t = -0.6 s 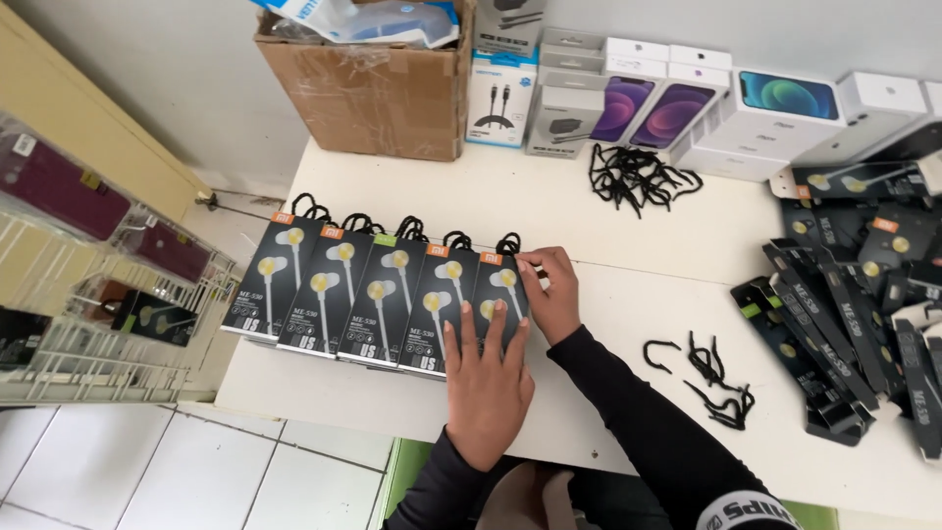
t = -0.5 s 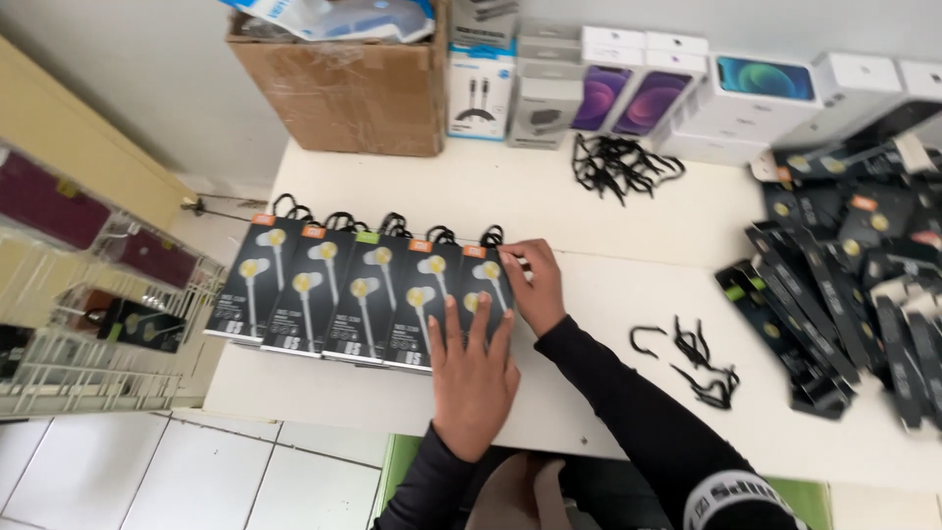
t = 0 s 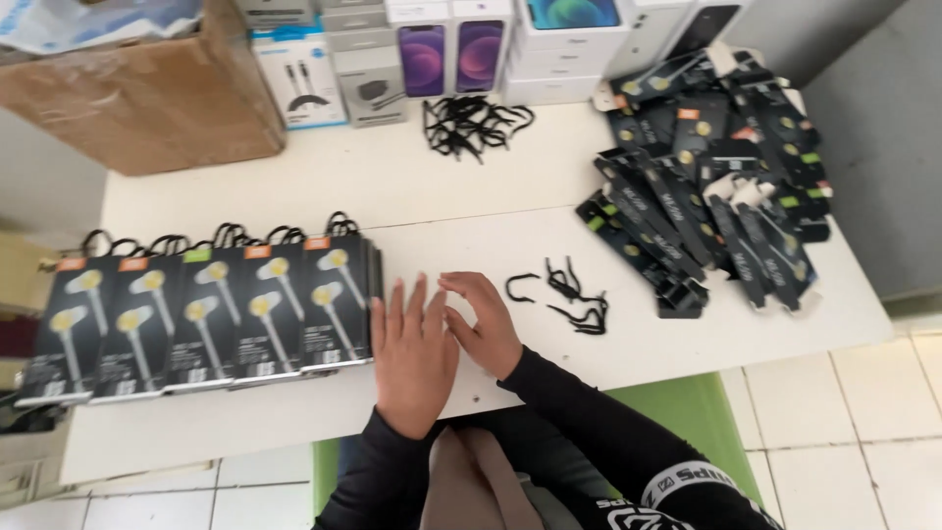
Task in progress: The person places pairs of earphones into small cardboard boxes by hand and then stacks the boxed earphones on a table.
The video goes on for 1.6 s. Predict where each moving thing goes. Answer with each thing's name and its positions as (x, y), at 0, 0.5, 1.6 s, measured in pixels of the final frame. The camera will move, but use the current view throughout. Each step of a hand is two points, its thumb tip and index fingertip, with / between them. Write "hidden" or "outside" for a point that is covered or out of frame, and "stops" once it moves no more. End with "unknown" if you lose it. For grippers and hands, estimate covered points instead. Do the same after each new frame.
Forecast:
flattened black earphone box: (648, 224) (648, 224) (672, 186)
left hand: (449, 332)/(444, 291) (550, 332)/(550, 287) (695, 198)/(691, 172)
right hand: (445, 306)/(438, 278) (552, 306)/(553, 279) (679, 219)/(681, 199)

